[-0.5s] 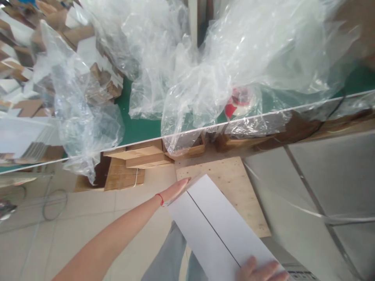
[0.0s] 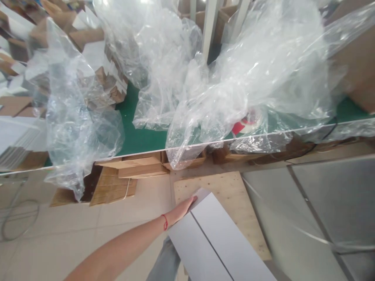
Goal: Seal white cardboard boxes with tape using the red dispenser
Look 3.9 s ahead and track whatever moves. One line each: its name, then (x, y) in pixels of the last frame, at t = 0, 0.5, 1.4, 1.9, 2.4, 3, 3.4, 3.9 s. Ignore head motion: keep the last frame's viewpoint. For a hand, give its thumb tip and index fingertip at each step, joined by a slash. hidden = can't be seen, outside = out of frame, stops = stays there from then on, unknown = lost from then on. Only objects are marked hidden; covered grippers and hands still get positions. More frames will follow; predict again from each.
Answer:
white cardboard box: (217, 248) (205, 227) (198, 203) (200, 206) (202, 209) (204, 207) (208, 213) (215, 217)
red tape dispenser: (246, 123) (246, 123) hidden hidden (268, 108) (258, 145) (257, 157) (267, 152)
left hand: (195, 200)/(199, 199) (199, 206)/(198, 199) (202, 211)/(201, 207) unknown
right hand: (234, 262)/(249, 246) (269, 206)/(270, 194) unknown

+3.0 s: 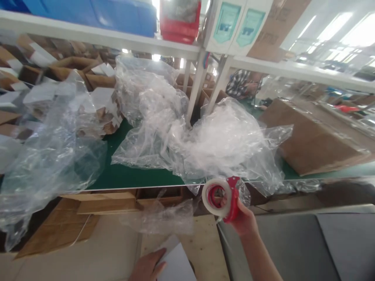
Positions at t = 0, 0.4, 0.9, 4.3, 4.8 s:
white cardboard box: (173, 264) (176, 273) (180, 279) stops
red tape dispenser: (223, 198) (222, 209) (228, 206) hidden outside
clear plastic bag: (161, 217) (161, 217) (161, 217) (175, 134) hidden
left hand: (166, 263)/(168, 251) (166, 263)/(168, 252) (187, 230)/(188, 221) (168, 58)/(160, 50) outside
right hand: (237, 198)/(228, 193) (228, 206)/(223, 204) (229, 207)/(224, 203) unknown

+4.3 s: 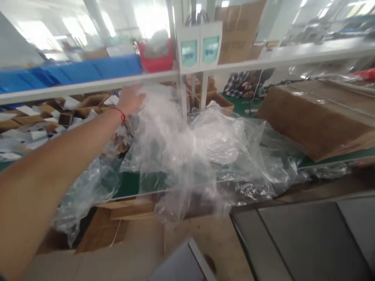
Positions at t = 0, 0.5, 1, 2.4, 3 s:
white cardboard box: (183, 267) (183, 267) outside outside outside
left hand: (148, 93)/(143, 88) outside/(148, 275) outside unknown

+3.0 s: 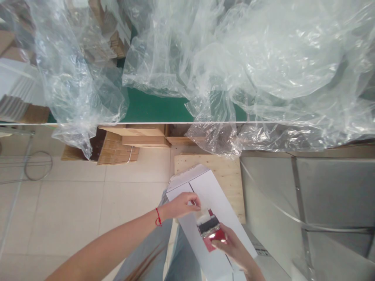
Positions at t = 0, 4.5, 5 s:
white cardboard box: (208, 222) (203, 199) (211, 223)
red tape dispenser: (211, 230) (197, 208) (226, 258)
left hand: (201, 209)/(200, 209) (182, 177)/(190, 174) (188, 213)/(199, 186)
right hand: (210, 240)/(205, 226) (194, 203)/(192, 209) (223, 252)/(221, 258)

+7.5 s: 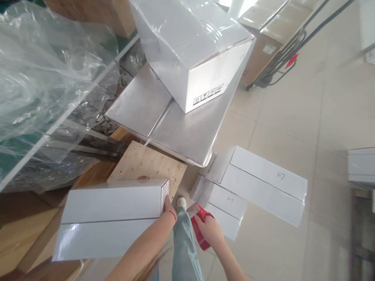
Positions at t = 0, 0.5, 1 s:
red tape dispenser: (200, 225) (168, 233) (114, 247)

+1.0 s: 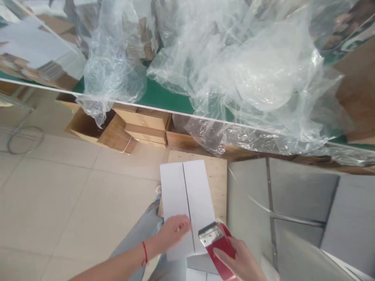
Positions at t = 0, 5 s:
white cardboard box: (187, 206) (196, 186)
red tape dispenser: (219, 247) (219, 170)
left hand: (194, 228)/(189, 240) (201, 175)/(209, 168)
right hand: (215, 250)/(216, 255) (215, 169)/(218, 168)

